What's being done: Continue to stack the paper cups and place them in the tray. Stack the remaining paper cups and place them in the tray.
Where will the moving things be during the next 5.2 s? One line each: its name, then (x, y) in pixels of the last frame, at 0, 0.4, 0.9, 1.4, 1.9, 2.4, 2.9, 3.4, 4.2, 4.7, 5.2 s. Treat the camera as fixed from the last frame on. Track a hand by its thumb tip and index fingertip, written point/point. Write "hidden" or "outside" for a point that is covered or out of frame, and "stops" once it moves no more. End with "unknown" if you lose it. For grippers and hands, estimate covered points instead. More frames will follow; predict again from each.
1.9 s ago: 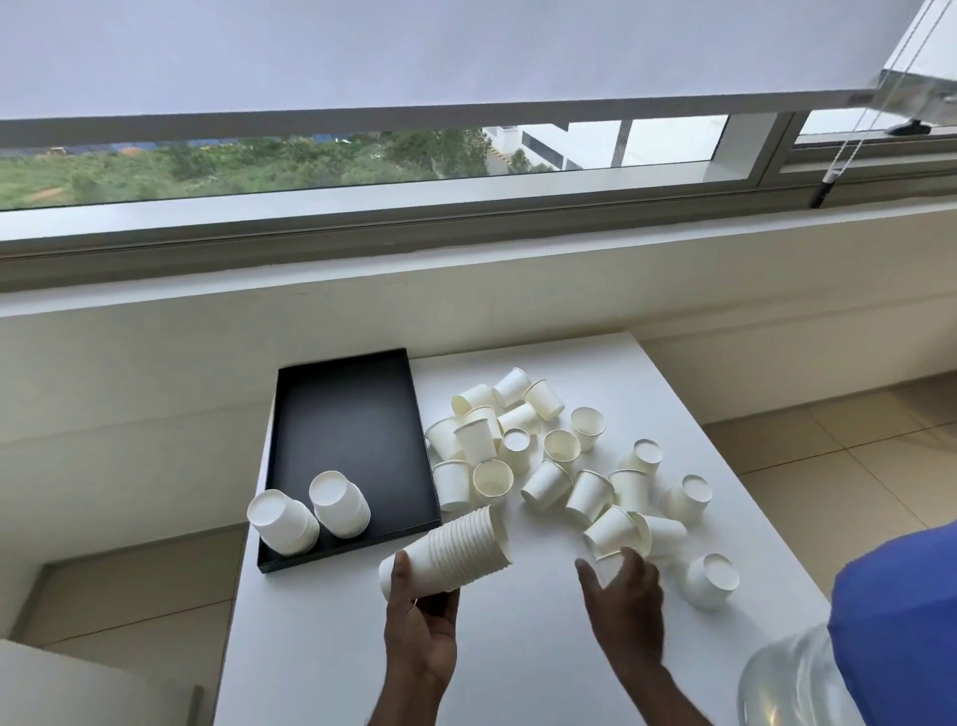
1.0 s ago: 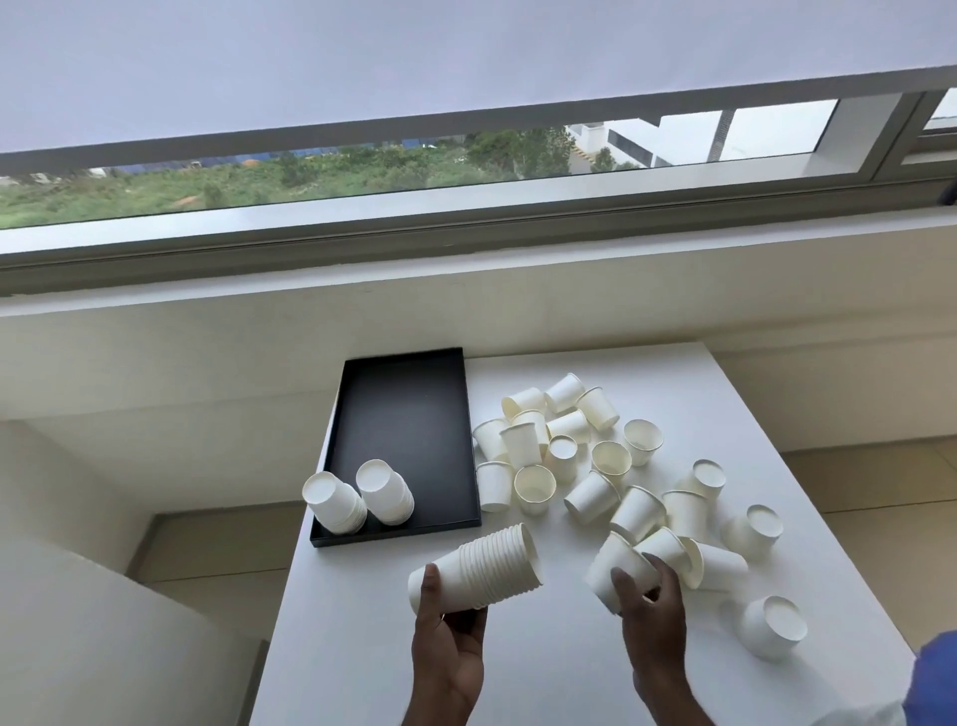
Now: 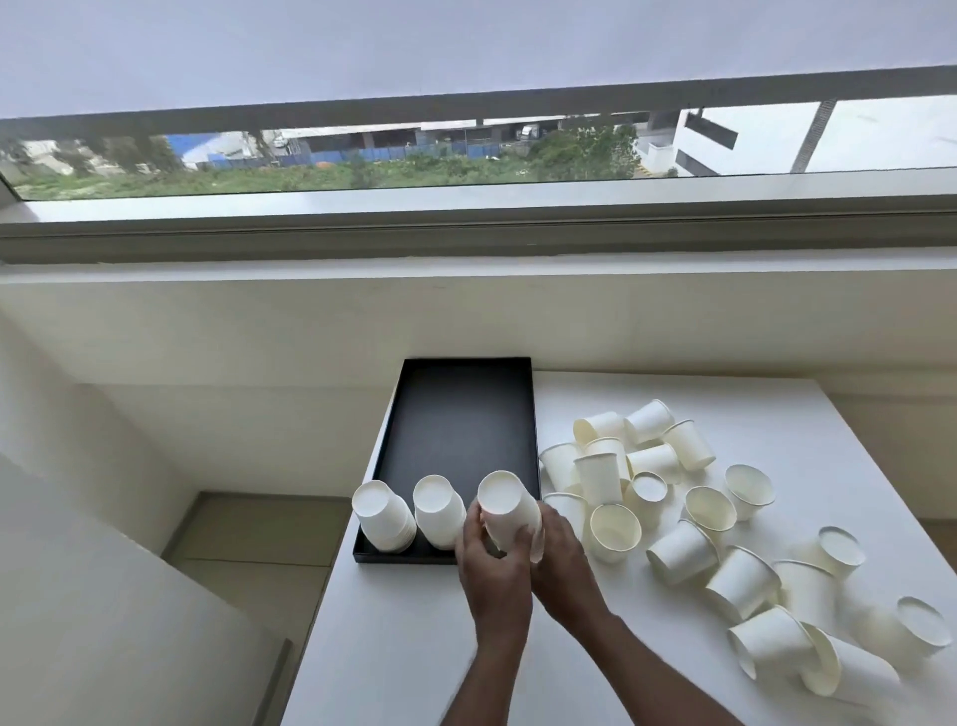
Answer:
white paper cup: (613, 533) (613, 533) (613, 533) (579, 618) (548, 610) (563, 608) (561, 600) (556, 591) (555, 621) (561, 605) (563, 626)
white paper cup: (682, 552) (682, 552) (682, 552) (682, 552) (679, 549) (609, 592) hidden hidden hidden hidden hidden
white paper cup: (740, 582) (740, 582) (740, 582) (740, 582) (740, 582) (740, 582) (734, 581) (620, 569) hidden hidden hidden
white paper cup: (769, 642) (769, 642) (769, 642) (769, 642) (769, 642) (769, 642) (769, 642) (769, 642) (733, 640) hidden hidden
white paper cup: (849, 669) (849, 669) (849, 669) (849, 669) (849, 669) (849, 669) (849, 669) (849, 669) (849, 669) (849, 669) (836, 648)
left hand: (530, 523)/(489, 496) (510, 545)/(481, 513) (523, 560)/(482, 555) (574, 614)/(617, 638) (533, 585)/(550, 602) (572, 578)/(582, 594) (564, 572)/(572, 588) (556, 572)/(573, 576) (552, 604)/(562, 607) (563, 588)/(589, 601) (564, 611)/(572, 614)
right hand: (504, 541)/(520, 508) (495, 531)/(516, 514) (600, 565)/(609, 544) (607, 649)/(603, 651) (674, 536)/(711, 553) (636, 606)/(632, 640) (744, 566)/(776, 578) (649, 583)/(649, 615) (707, 644)/(724, 618) (621, 636)/(616, 646) (845, 675)/(867, 680)

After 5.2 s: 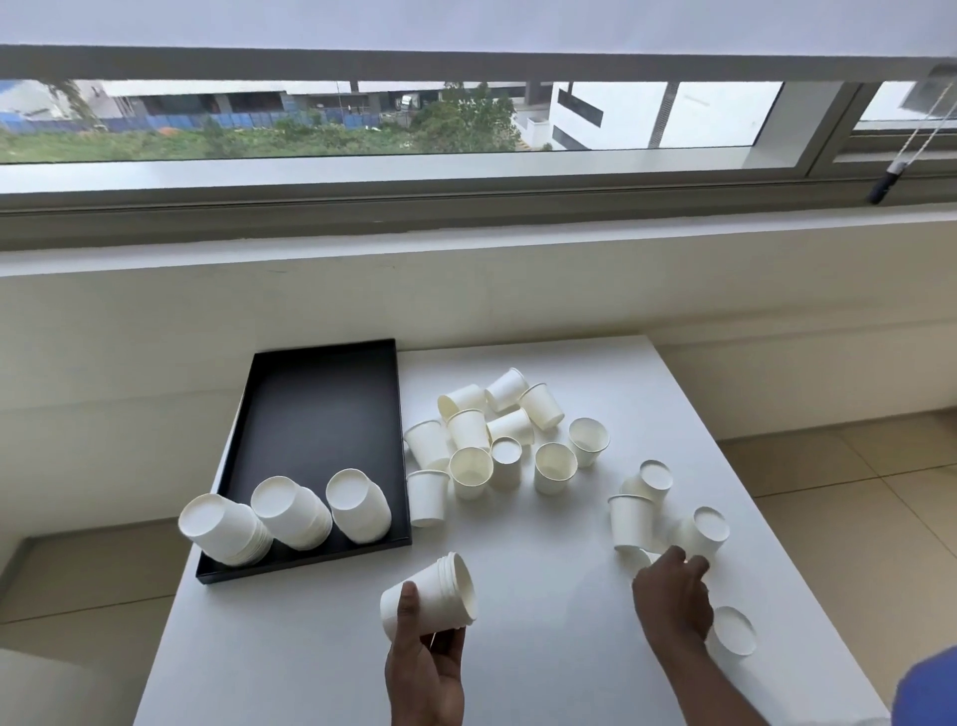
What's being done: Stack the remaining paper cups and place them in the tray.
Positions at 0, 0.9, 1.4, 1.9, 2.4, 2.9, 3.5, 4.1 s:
white paper cup: (417, 602) (451, 581) (445, 591) (441, 573) (428, 576) (446, 549) (433, 569) (435, 548)
white paper cup: (728, 635) (654, 579) (615, 550) hidden hidden hidden hidden hidden
white paper cup: (630, 521) (630, 521) (630, 521) (630, 521) (604, 516) hidden hidden hidden
white paper cup: (700, 534) (700, 534) (700, 534) (700, 534) (700, 534) (700, 534) (701, 527) (510, 490)
left hand: (414, 588)/(424, 588) (451, 569)/(464, 561) (448, 576)/(464, 572) (441, 550)/(463, 552) (439, 563)/(449, 555) (452, 526)/(470, 533) (434, 542)/(448, 548) (438, 531)/(458, 528)
right hand: (654, 584)/(670, 583) (665, 607)/(735, 598) (621, 547)/(635, 563) (508, 573)/(498, 537) (593, 528)/(625, 503) (486, 554)/(501, 515) (687, 537)/(715, 522) (494, 522)/(542, 467)

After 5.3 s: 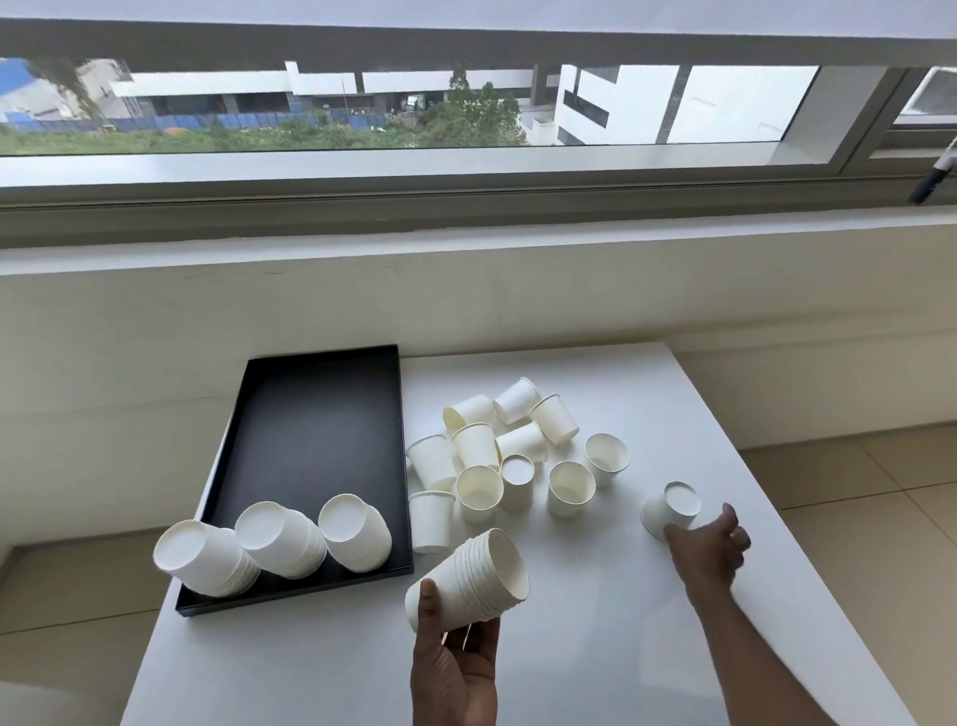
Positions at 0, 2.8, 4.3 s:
white paper cup: (443, 594) (275, 516) (257, 464)
left hand: (437, 571)/(454, 581) (187, 506)/(196, 445) (73, 408)/(62, 379)
right hand: (672, 541)/(718, 518) (304, 557)/(273, 453) (412, 458)/(421, 453)

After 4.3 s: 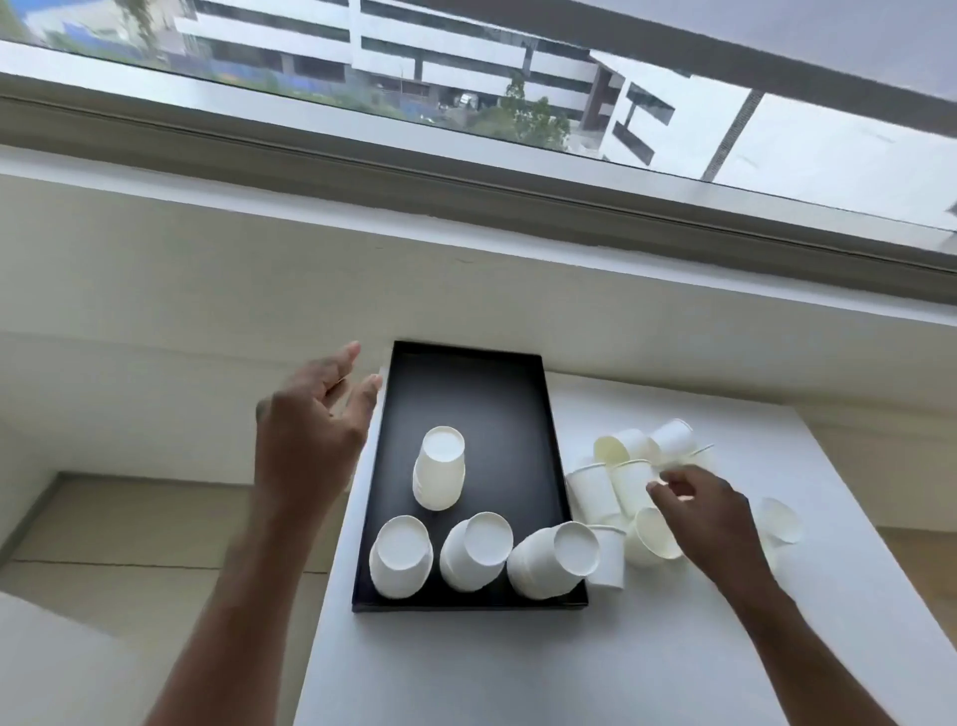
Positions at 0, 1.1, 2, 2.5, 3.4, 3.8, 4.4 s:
white paper cup: (652, 536) (652, 536) (658, 603) hidden hidden hidden hidden
white paper cup: (606, 555) (617, 625) (623, 616) (625, 629) (632, 593) (676, 587) (830, 636)
white paper cup: (721, 536) (721, 536) (721, 536) (687, 539) (750, 558) hidden hidden
left hand: (387, 384)/(368, 348) (665, 623)/(672, 627) (670, 606)/(672, 607) (672, 622)/(664, 617) (685, 587)/(678, 578) (709, 584)/(734, 586) (767, 634)/(778, 611)
right hand: (655, 499)/(658, 494) (699, 644)/(706, 666) (719, 644)/(711, 655) (694, 569)/(694, 533) (734, 596)/(766, 522) (756, 647)/(753, 557) (831, 661)/(879, 617)

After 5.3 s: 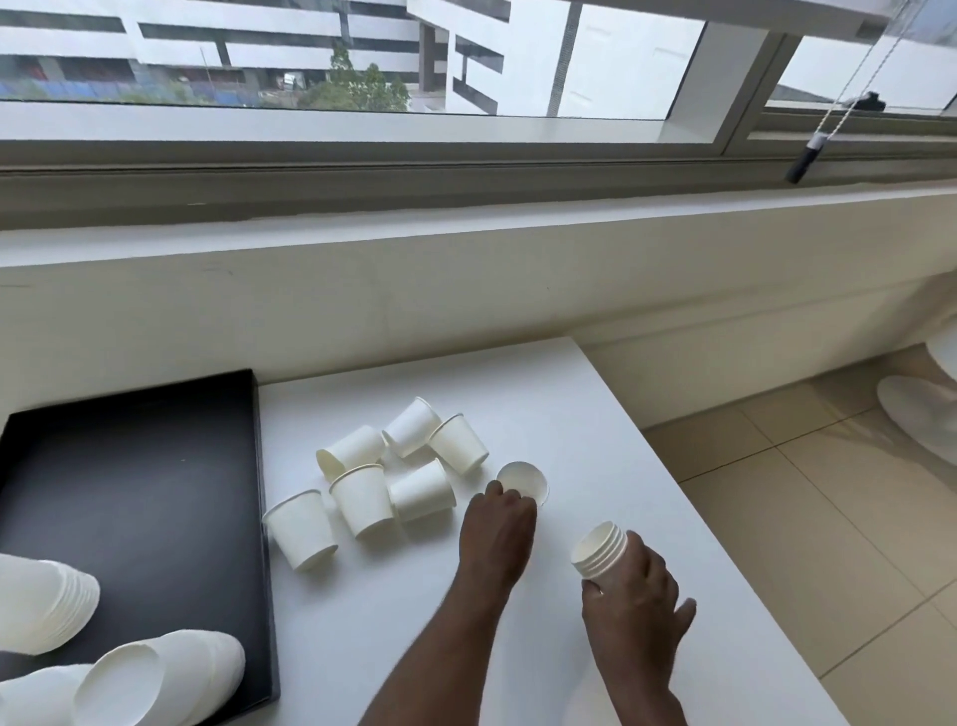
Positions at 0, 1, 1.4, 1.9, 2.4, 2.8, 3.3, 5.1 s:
white paper cup: (607, 566) (567, 528) (531, 531) (424, 629) (316, 697) (299, 706) (276, 719) (456, 616)
white paper cup: (458, 445) (501, 468) (522, 479) hidden hidden hidden hidden hidden
white paper cup: (420, 491) (420, 491) (420, 491) (420, 491) (420, 491) (441, 532) hidden hidden
left hand: (503, 551)/(517, 540) (461, 448)/(470, 453) (511, 467)/(531, 467) unknown
right hand: (585, 606)/(623, 550) (548, 559)/(583, 513) (500, 542)/(544, 494) (414, 615)/(467, 597) (431, 549)/(471, 539) (472, 547)/(457, 535) (376, 529)/(387, 501) (445, 594)/(504, 530)

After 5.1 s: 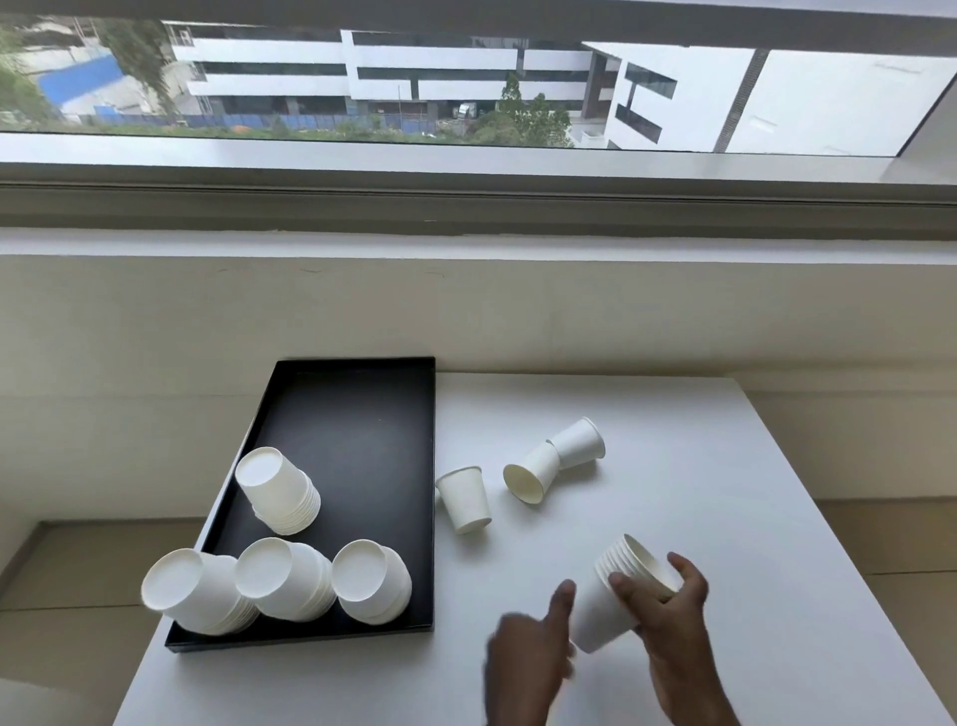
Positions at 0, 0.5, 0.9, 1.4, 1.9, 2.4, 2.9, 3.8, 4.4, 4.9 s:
white paper cup: (603, 612) (641, 596) (602, 598) (631, 588) (643, 543) (601, 582) (531, 580) (509, 597) outside hidden
white paper cup: (464, 498) (451, 509) (567, 557) hidden hidden hidden hidden hidden hidden hidden
white paper cup: (532, 472) (532, 472) (532, 472) (532, 472) (561, 468) (600, 512) hidden hidden hidden hidden
white paper cup: (577, 443) (577, 443) (577, 443) (577, 443) (577, 443) (577, 443) (577, 443) (598, 453) hidden hidden
left hand: (558, 560)/(543, 605) (482, 503)/(485, 493) (542, 533)/(556, 556) (555, 477)/(551, 511) (532, 489)/(542, 505) (604, 553)/(603, 548) (554, 579)/(556, 546) (507, 570)/(530, 572) unknown
right hand: (600, 587)/(656, 550) (600, 600)/(644, 562) (568, 617)/(587, 559) (597, 591)/(625, 556) (608, 562)/(635, 505) (571, 575)/(589, 509) (553, 573)/(595, 549) (634, 467)/(621, 457) unknown

